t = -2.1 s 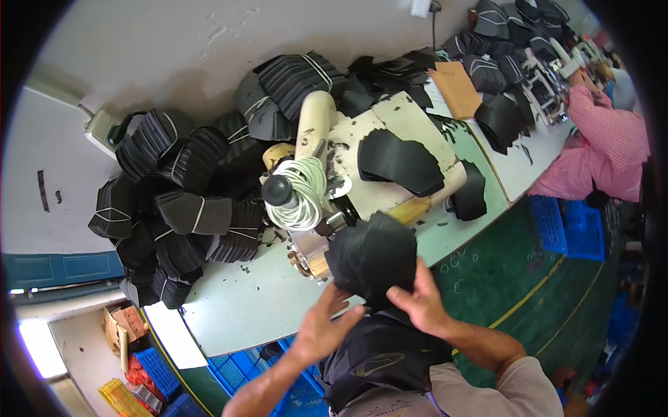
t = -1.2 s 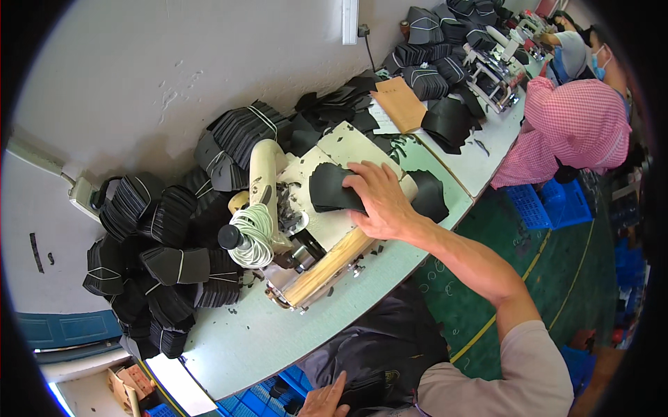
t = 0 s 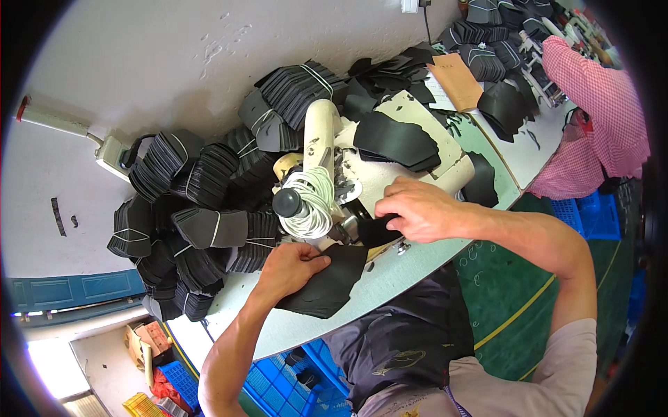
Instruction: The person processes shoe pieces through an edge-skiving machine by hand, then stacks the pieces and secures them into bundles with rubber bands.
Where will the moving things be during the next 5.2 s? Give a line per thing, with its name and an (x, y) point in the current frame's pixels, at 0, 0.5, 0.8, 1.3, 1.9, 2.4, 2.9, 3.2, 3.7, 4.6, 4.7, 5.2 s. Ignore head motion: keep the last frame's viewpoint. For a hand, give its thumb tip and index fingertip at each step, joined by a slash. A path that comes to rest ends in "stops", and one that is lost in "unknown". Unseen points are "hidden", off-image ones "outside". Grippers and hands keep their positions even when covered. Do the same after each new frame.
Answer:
stack of black shoe pieces: (326, 280) (323, 281) (325, 280) (326, 280) (322, 282) (325, 282) (326, 280) (330, 273) (328, 278) (330, 276) (331, 272) (391, 196)
left hand: (324, 264)/(316, 261) (322, 263)/(319, 253) (330, 258)/(332, 241) (334, 258)/(333, 240) (323, 267)/(318, 248) (322, 266)/(317, 258) (326, 267)/(322, 254) (332, 254)/(327, 237) (323, 256)/(322, 241) (323, 258)/(318, 253) (327, 252)/(320, 241) (375, 270)/(374, 270)
right hand: (393, 228)/(379, 215) (395, 228)/(384, 221) (383, 228)/(370, 221) (385, 232)/(369, 222) (395, 227)/(383, 219) (400, 226)/(388, 216) (398, 226)/(384, 216) (392, 228)/(374, 221) (388, 230)/(367, 223) (408, 224)/(388, 223) (410, 225)/(386, 226) (400, 187)/(381, 168)

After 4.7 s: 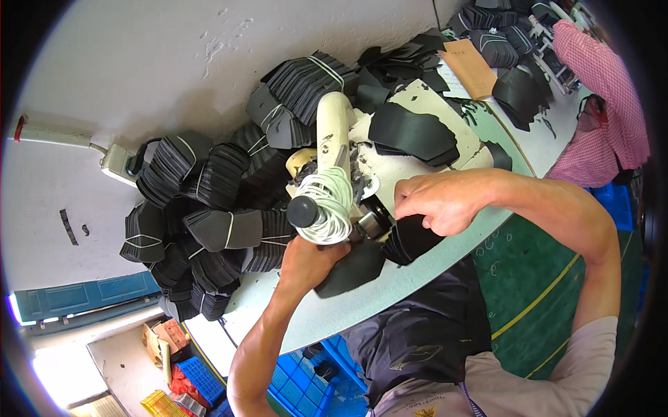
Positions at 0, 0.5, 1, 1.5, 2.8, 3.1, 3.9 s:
stack of black shoe pieces: (353, 268) (415, 191) (426, 155) (426, 154) (427, 152) (428, 280) (390, 381)
stack of black shoe pieces: (412, 133) (412, 133) (431, 123) hidden hidden hidden hidden
small stack of black shoe pieces: (500, 157) (500, 157) (500, 157) (500, 157) (507, 151) (524, 201) (437, 376)
left hand: (348, 248)/(340, 237) (398, 267)/(396, 266) (425, 147)/(414, 137) (423, 176)/(414, 121) (428, 180)/(410, 152) (429, 264)/(420, 247) (375, 374)/(401, 322)
right hand: (435, 220)/(410, 221) (425, 181)/(403, 161) (420, 139)/(418, 130) (439, 125)/(428, 102) (499, 175)/(513, 159) (501, 234)/(519, 191) (444, 374)/(416, 330)

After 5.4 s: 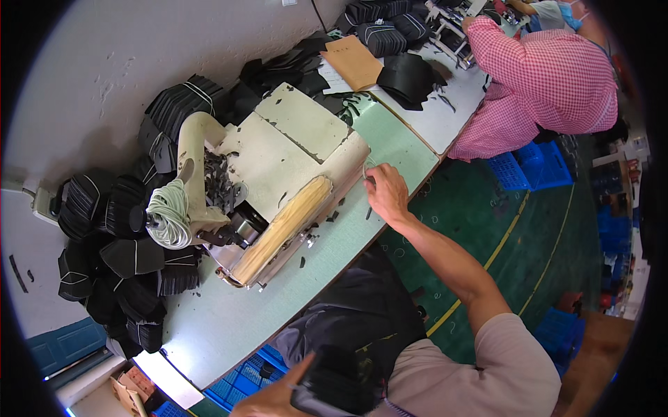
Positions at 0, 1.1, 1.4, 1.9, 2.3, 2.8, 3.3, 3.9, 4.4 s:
stack of black shoe pieces: (334, 384) (301, 372) (242, 359) (342, 379) (304, 360) (279, 372) hidden hidden hidden
white rubber band: (368, 172) (309, 359) (262, 372) (294, 373) (293, 359) hidden hidden hidden hidden
bundle of dark grey shoe pieces: (133, 256) (133, 256) (133, 256) (133, 256) (133, 256) (133, 256) (133, 256) (131, 259) (218, 334)
white rubber band: (136, 256) (136, 256) (136, 256) (136, 256) (136, 256) (136, 256) (136, 256) (137, 257) (206, 343)
left hand: (319, 416)/(309, 351) (303, 404)/(269, 336) (242, 385)/(250, 345) outside/(324, 352) (301, 390)/(280, 333) (294, 386)/(254, 374) (208, 374)/(192, 369) (124, 257)/(102, 253) (223, 370)/(202, 333)
right hand: (366, 183)/(369, 175) (369, 339)/(343, 364) (368, 351)/(366, 346) (285, 346)/(301, 337) (355, 383)/(289, 305) (306, 415)/(275, 398) (296, 354)/(276, 335) (328, 336)/(320, 318) (240, 358)/(226, 279)

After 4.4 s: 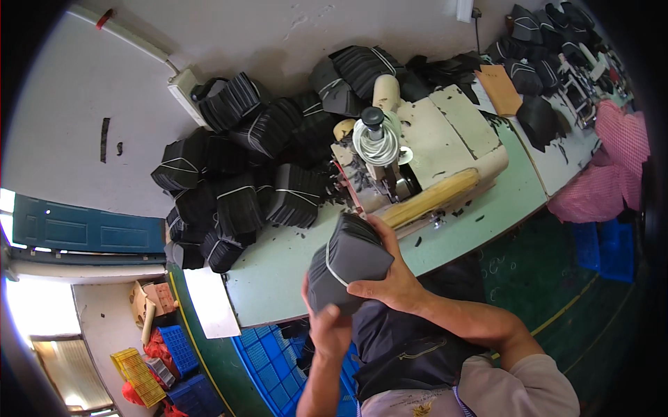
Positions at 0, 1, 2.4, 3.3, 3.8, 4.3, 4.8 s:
bundle of dark grey shoe pieces: (347, 263) (352, 311) (411, 301) (357, 283) (299, 284) stops
white rubber band: (332, 266) (355, 318) (458, 266) (494, 209) stops
left hand: (321, 303)/(308, 264) (341, 336)/(361, 304) (386, 328)/(408, 294) (365, 299)/(329, 278) (311, 292)/(275, 284) (323, 286)/(270, 273) (314, 287)/(268, 276)
right hand: (354, 294)/(369, 220) (388, 317)/(387, 311) (453, 245)/(435, 240) (343, 294)/(352, 243) (309, 278)/(324, 258) (313, 277)/(319, 275) (318, 276)/(319, 265)

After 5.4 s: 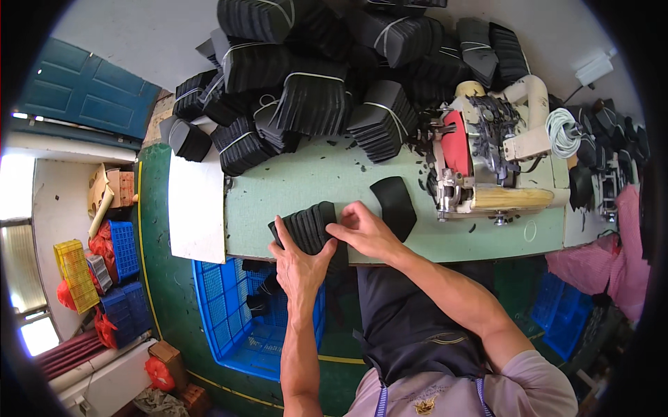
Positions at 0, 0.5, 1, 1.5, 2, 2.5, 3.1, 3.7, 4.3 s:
bundle of dark grey shoe pieces: (308, 231) (299, 240) (303, 243) (303, 242) (314, 238) (311, 239) (315, 236) (323, 232) (315, 241)
black shoe piece: hidden (309, 218) (295, 188) stops
black shoe piece: hidden hidden hidden (346, 224) (401, 195) (401, 195) (401, 195) hidden hidden
black shoe piece: hidden hidden hidden hidden hidden (340, 218) (331, 180) (331, 180) hidden
left hand: (331, 245)/(272, 220) (326, 252)/(267, 231) (335, 254)/(272, 231) (316, 253)/(264, 233) (342, 255)/(281, 225) (335, 253)/(278, 226) (341, 248)/(277, 229) (338, 245)/(283, 226) (336, 251)/(279, 236)
right hand: (336, 229)/(348, 209) (334, 227)/(331, 207) (319, 238)/(326, 230) (364, 216)/(364, 204) (329, 239)/(337, 223) (343, 227)/(341, 212) (333, 231)/(340, 227) (353, 228)/(365, 211) (333, 214)/(332, 196)

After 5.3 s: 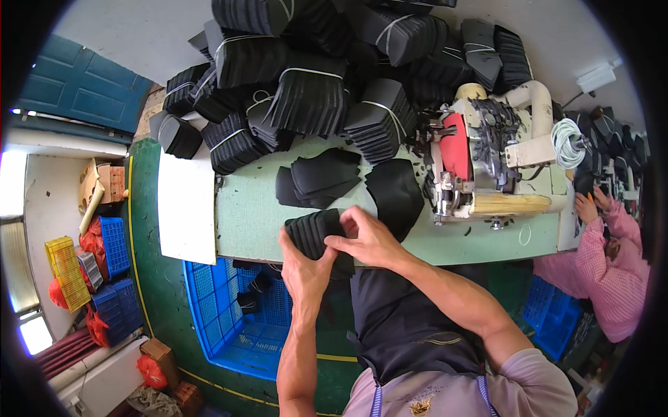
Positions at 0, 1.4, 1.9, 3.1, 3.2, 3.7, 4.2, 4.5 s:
bundle of dark grey shoe pieces: (315, 235) (308, 245) (323, 241) (317, 240) (315, 241) (318, 238) (300, 240) (316, 237)
black shoe piece: hidden (370, 205) (393, 189) (393, 189) hidden hidden hidden hidden
black shoe piece: hidden hidden hidden (362, 225) (387, 200) (400, 191) stops
left hand: (331, 246)/(280, 229) (314, 249)/(297, 232) (339, 257)/(311, 232) (327, 254)/(311, 233) (323, 253)/(310, 232) (338, 256)/(317, 233) (321, 258)/(299, 237) (341, 257)/(319, 236)
right hand: (331, 240)/(346, 217) (380, 201)/(386, 185) (334, 241)/(343, 233) (374, 219)/(377, 213) (394, 197)/(402, 185) (334, 240)/(345, 234) (314, 246)/(329, 217) (331, 247)/(336, 230)

